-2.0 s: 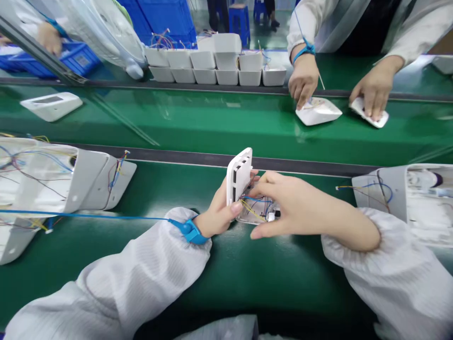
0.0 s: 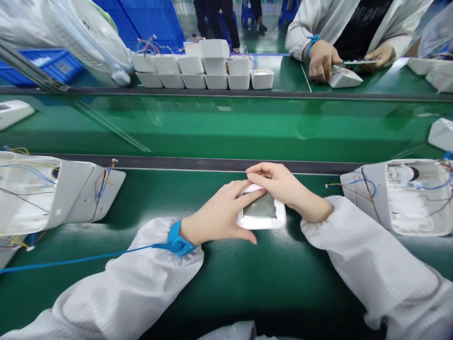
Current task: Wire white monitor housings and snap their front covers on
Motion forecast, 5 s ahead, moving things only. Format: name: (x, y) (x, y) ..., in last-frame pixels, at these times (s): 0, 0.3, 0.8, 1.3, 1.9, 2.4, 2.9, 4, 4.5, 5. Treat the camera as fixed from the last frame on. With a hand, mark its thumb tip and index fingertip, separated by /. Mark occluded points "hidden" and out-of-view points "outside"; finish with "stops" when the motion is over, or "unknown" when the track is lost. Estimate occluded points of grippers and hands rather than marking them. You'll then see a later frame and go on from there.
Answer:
white monitor front cover with screen: (261, 207) (264, 209) (246, 191) (249, 193) (258, 203) (249, 191) (243, 176) (242, 197) (244, 192) (258, 125)
white wired monitor housing: (262, 214) (265, 215) (243, 185) (244, 184) (253, 191) (247, 185) (237, 181) (228, 193) (228, 188) (261, 132)
left hand: (258, 243)/(268, 189) (261, 231)/(264, 184) (233, 181)/(229, 167) (230, 185)/(231, 176) (239, 191)/(242, 182) (236, 185)/(236, 177) (218, 172)/(229, 166) (250, 207)/(222, 175) (242, 194)/(221, 163) (249, 186)/(243, 170)
right hand: (248, 176)/(245, 174) (253, 168)/(250, 164) (249, 175)/(250, 153) (248, 174)/(249, 158) (248, 176)/(254, 170) (250, 174)/(254, 167) unknown

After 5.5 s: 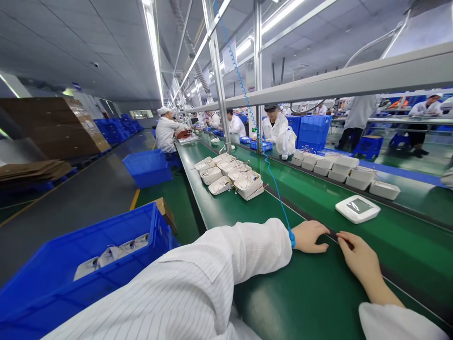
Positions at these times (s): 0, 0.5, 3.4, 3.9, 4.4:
white wired monitor housing: (437, 268) (437, 268) (437, 268) (437, 268) (367, 231)
open white housing with loose wires: (205, 164) (205, 164) (212, 174) stops
left hand: (330, 249)/(332, 235) (328, 247)/(333, 233) (206, 171)/(210, 170) unknown
right hand: (340, 238)/(336, 237) (341, 238)/(337, 234) (337, 242)/(346, 248) (336, 238)/(339, 243) (338, 223)/(349, 216)

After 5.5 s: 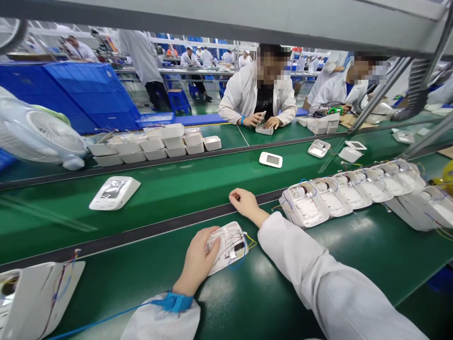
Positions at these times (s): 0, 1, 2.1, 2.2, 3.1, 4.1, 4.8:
white monitor front cover with screen: (270, 160) (258, 161) (177, 243) (173, 248) (164, 258) (162, 265) (165, 265)
left hand: (218, 237)/(219, 230) (217, 239)/(219, 231) (197, 242)/(200, 226) (191, 246)/(197, 228) (188, 252)/(203, 229) (193, 256)/(202, 230) (195, 257)/(204, 231)
right hand: (231, 197)/(229, 198) (253, 169)/(264, 160) (208, 221)/(210, 230) (212, 226)/(213, 233) (220, 253)/(215, 252) (204, 230)/(204, 225) (216, 226)/(220, 227)

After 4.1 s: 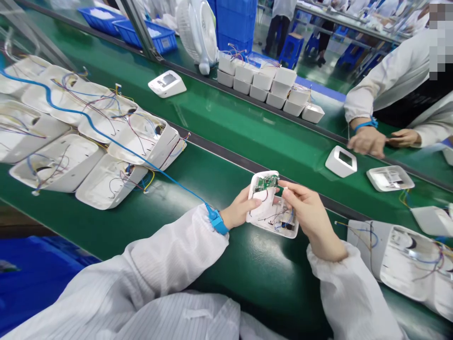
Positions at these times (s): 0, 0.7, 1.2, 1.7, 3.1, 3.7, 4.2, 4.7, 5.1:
white monitor front cover with screen: (263, 195) (262, 196) (266, 199) (266, 199) (266, 202) (289, 192) (270, 187) (262, 192) (259, 189)
left hand: (264, 203)/(274, 187) (264, 205)/(275, 190) (269, 210)/(275, 189) (268, 211)/(276, 193) (267, 212)/(278, 198) (255, 185)/(267, 182) (271, 209)/(270, 174) (262, 219)/(267, 183) (260, 217)/(268, 185)
right hand: (282, 189)/(277, 184) (283, 193)/(284, 196) (271, 200)/(274, 206) (272, 199)/(274, 205) (273, 200)/(278, 182) (279, 197)/(271, 197) (289, 190)/(290, 180) (272, 205)/(269, 201) (267, 199)/(266, 197)

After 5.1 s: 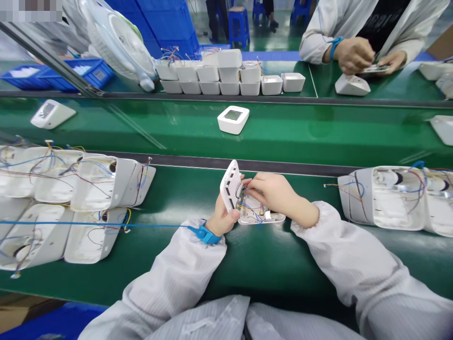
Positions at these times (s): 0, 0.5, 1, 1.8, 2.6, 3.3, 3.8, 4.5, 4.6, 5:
white wired monitor housing: (261, 208) (261, 208) (261, 208) (261, 208) (261, 208) (261, 208) (261, 208) (262, 212) (262, 212) (249, 185)
white monitor front cover with screen: (231, 186) (232, 186) (237, 186) (236, 186) (237, 186) (240, 187) (248, 192) (261, 206) (262, 206) (250, 188)
left hand: (237, 213)/(240, 177) (237, 214)/(241, 178) (243, 210)/(246, 177) (240, 211)/(247, 179) (240, 213)/(246, 178) (245, 214)/(244, 177) (257, 217)/(247, 176) (260, 235)/(268, 194) (260, 236)/(268, 192) (261, 207)/(248, 176)
right hand: (246, 191)/(247, 189) (248, 190)/(245, 190) (249, 191)/(247, 194) (248, 190)/(249, 191) (247, 223)/(256, 223) (256, 202)/(254, 205) (261, 193)/(259, 197) (249, 185)/(247, 177) (248, 184)/(246, 175) (251, 173)/(255, 162)

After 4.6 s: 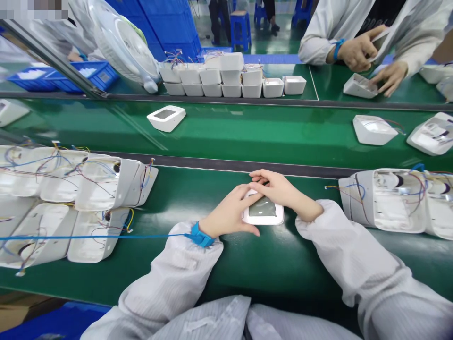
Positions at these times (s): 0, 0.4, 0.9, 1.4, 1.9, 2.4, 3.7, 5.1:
white wired monitor housing: (263, 213) (249, 186) (246, 183) (248, 188) (250, 190) (246, 190) (233, 191) (255, 163)
white monitor front cover with screen: (263, 207) (251, 190) (252, 195) (255, 199) (258, 200) (251, 193) (241, 202) (257, 159)
left hand: (261, 237)/(269, 193) (262, 208)/(249, 178) (240, 190)/(242, 182) (245, 197)/(247, 188) (247, 198)/(250, 188) (238, 187)/(243, 184) (246, 205)/(223, 175) (244, 187)/(234, 167)
right hand: (249, 186)/(247, 177) (252, 175)/(256, 163) (258, 179)/(253, 164) (258, 179)/(255, 173) (259, 176)/(256, 177) (255, 176)/(254, 173) (247, 203)/(241, 183) (269, 154)/(267, 156)

